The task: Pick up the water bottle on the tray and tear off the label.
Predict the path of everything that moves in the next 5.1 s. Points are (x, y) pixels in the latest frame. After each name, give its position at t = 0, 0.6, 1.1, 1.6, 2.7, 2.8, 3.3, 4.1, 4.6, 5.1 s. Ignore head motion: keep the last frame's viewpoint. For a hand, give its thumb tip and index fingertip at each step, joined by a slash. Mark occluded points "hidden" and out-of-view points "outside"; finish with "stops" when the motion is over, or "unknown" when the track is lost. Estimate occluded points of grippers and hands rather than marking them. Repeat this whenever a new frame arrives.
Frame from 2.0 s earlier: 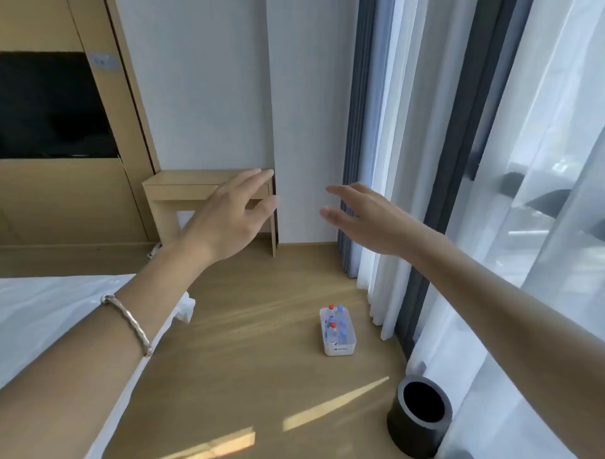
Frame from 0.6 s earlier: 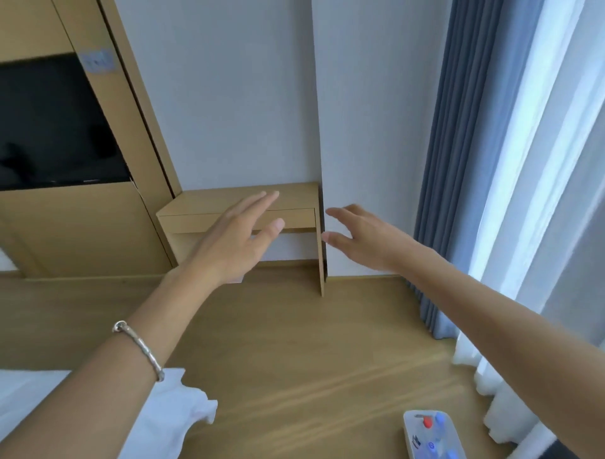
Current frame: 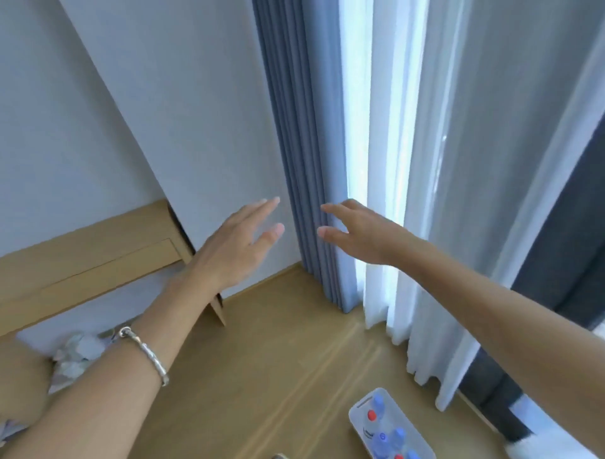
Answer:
clear water bottle with red cap: outside outside outside outside (391, 455) (394, 457) outside outside outside (400, 453)
red and white bottle label: hidden hidden hidden hidden hidden hidden hidden outside outside (388, 458)
left hand: (282, 220)/(280, 192) (405, 299)/(418, 289) (379, 391)/(387, 384) (373, 426)/(380, 420) (384, 456)/(388, 456) outside/(396, 457) (393, 458)/outside (366, 408)/(373, 403) (413, 451)/(412, 454) (398, 438)/(408, 422)
right hand: (317, 226)/(321, 201) (407, 311)/(419, 310) (381, 408)/(389, 409) (395, 453)/outside (386, 442)/(392, 450) (390, 444)/(395, 453) outside (389, 452)/(392, 449) outside (396, 435)/(404, 440)

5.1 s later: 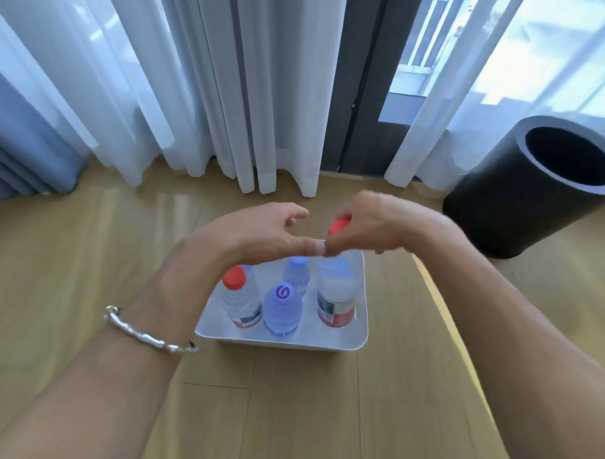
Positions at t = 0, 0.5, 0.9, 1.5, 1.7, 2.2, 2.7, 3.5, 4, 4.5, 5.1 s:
clear water bottle with red cap: (337, 279) (355, 237) (304, 202) (310, 207) (329, 178) (321, 187) (320, 184) (327, 198) (340, 195) (356, 183) (370, 183)
red and white bottle label: (336, 309) (334, 285) (305, 249) (311, 246) (320, 209) (307, 229) (308, 233) (314, 247) (324, 242) (337, 226) (346, 222)
left hand: (331, 246)/(314, 213) (397, 262)/(387, 197) (336, 165)/(325, 170) (315, 130)/(315, 147) (355, 183)/(312, 131) (345, 221)/(327, 173) (356, 210)/(328, 167) (357, 225)/(326, 164) (327, 194)/(318, 147) (345, 288)/(326, 169) (347, 247)/(342, 174)
right hand: (319, 249)/(333, 246) (369, 121)/(370, 152) (323, 151)/(303, 183) (308, 164)/(274, 188) (341, 142)/(296, 156) (317, 149)/(291, 163) (311, 138)/(309, 148) (327, 135)/(327, 141) (346, 133)/(347, 142) (368, 121)/(370, 133) (389, 119)/(386, 130)

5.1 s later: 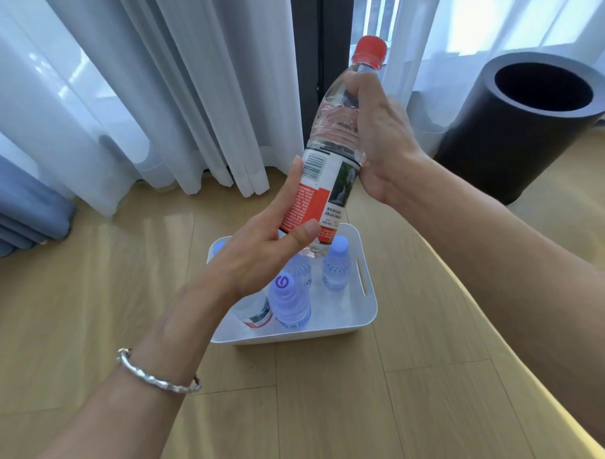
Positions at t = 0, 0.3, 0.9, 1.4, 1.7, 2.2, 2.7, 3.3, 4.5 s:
clear water bottle with red cap: (334, 151) (331, 162) (332, 168) (335, 174) (335, 172) (340, 172) (338, 168) (347, 159) (340, 177)
red and white bottle label: (320, 196) (324, 207) (326, 212) (330, 217) (332, 216) (336, 215) (334, 214) (339, 205) (335, 218)
left hand: (324, 218)/(304, 148) (298, 198)/(302, 155) (335, 250)/(313, 162) (332, 258)/(313, 164) (329, 256)/(311, 165) (334, 257)/(320, 163) (335, 254)/(313, 163) (339, 247)/(310, 239) (337, 262)/(316, 249)
right hand: (339, 85)/(340, 97) (336, 91)/(332, 108) (335, 99)/(331, 117) (333, 101)/(331, 120) (332, 106)/(333, 116) (340, 105)/(339, 116) (338, 102)/(337, 114) (351, 98)/(348, 114) (341, 119)/(340, 133)

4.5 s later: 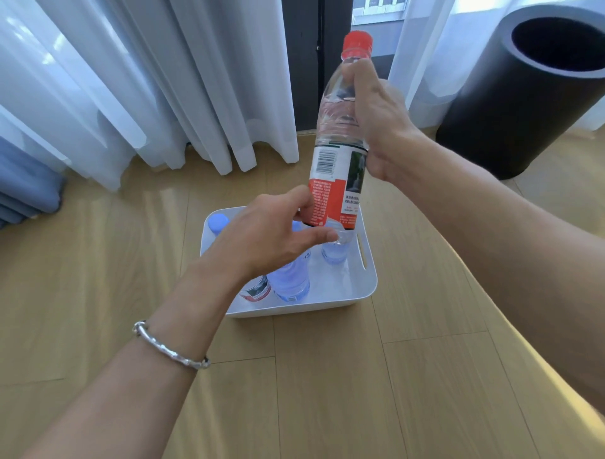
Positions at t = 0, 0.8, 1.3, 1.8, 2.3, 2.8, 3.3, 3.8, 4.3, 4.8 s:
clear water bottle with red cap: (341, 142) (349, 140) (347, 146) (334, 144) (332, 152) (336, 156) (334, 153) (344, 141) (260, 135) (192, 119)
red and white bottle label: (336, 185) (342, 184) (342, 192) (318, 196) (328, 198) (298, 194) (285, 203) (342, 197) (282, 200) (293, 188)
left hand: (337, 232)/(315, 218) (333, 217)/(316, 204) (325, 211)/(315, 218) (266, 176)/(274, 194) (331, 191)/(302, 193) (260, 152)/(258, 174) (242, 174)/(241, 194) (360, 144)/(330, 147) (294, 130)/(298, 127) (244, 115)/(216, 120)
right hand: (344, 75)/(342, 91) (360, 66)/(354, 91) (347, 75)/(348, 92) (335, 70)/(329, 89) (334, 78)/(328, 96) (345, 87)/(334, 103) (348, 53)/(312, 83) (357, 49)/(323, 83) (269, 39)/(252, 83) (326, 172)/(327, 175)

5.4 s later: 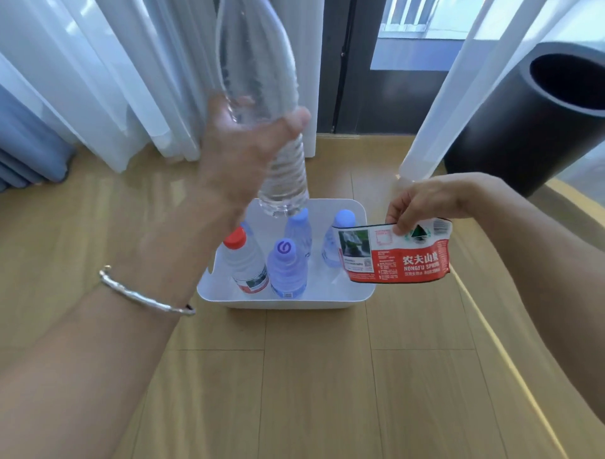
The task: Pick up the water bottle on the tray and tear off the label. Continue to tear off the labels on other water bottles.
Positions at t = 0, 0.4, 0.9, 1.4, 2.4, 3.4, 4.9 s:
clear water bottle with red cap: (263, 104) (353, 200) (353, 240) (347, 272) (349, 267) stops
red and white bottle label: (394, 252) (427, 279) (408, 276) (398, 273) stops
small water bottle with light blue cap: (337, 238) (337, 238) (337, 238) (337, 238) (354, 118) (350, 211) (337, 240)
Ganten water bottle with purple logo cap: (287, 268) (287, 268) (287, 268) (287, 268) (287, 268) (291, 271) (304, 80)
left hand: (310, 113)/(265, 103) (386, 226)/(342, 189) (380, 264)/(348, 238) (360, 292)/(340, 259) (352, 178)/(326, 143) (306, 249)/(301, 229) (298, 122)/(305, 125)
right hand: (399, 235)/(394, 237) (435, 264)/(437, 273) (426, 283)/(421, 282) (389, 224)/(393, 214) (359, 7)/(374, 3) (332, 171)/(348, 172) (308, 60)/(275, 109)

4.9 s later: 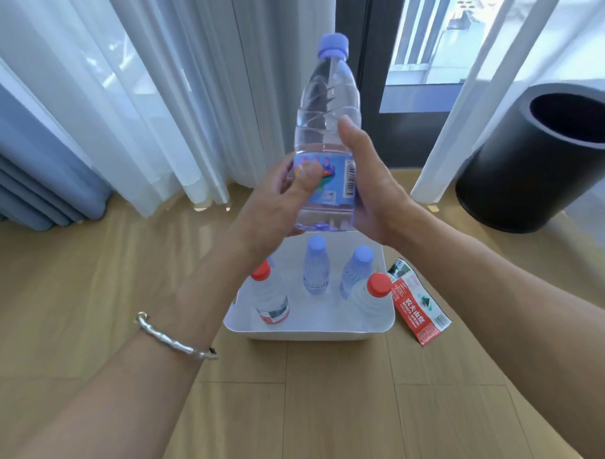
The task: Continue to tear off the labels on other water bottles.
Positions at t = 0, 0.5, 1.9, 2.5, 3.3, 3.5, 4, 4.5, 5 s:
Ganten water bottle with purple logo cap: (327, 137) (333, 152) (334, 175) (341, 177) (322, 181) (304, 189) (276, 178) (296, 196) (330, 262)
blue Ganten bottle label: (324, 180) (320, 193) (322, 209) (329, 216) (320, 226) (305, 234) (288, 233) (410, 191) (428, 293)
left hand: (322, 170)/(326, 170) (338, 208)/(314, 162) (287, 172)/(293, 181) (220, 157)/(227, 149) (333, 156)/(328, 172) (328, 155)/(325, 165) (284, 146)/(298, 163) (330, 189)/(295, 169) (355, 259)/(322, 232)
right hand: (329, 120)/(299, 157) (329, 132)/(306, 148) (329, 144)/(316, 163) (340, 152)/(328, 168) (317, 157)/(302, 174) (309, 154)/(283, 180) (290, 208)/(284, 212) (420, 176)/(415, 183) (441, 282)/(434, 284)

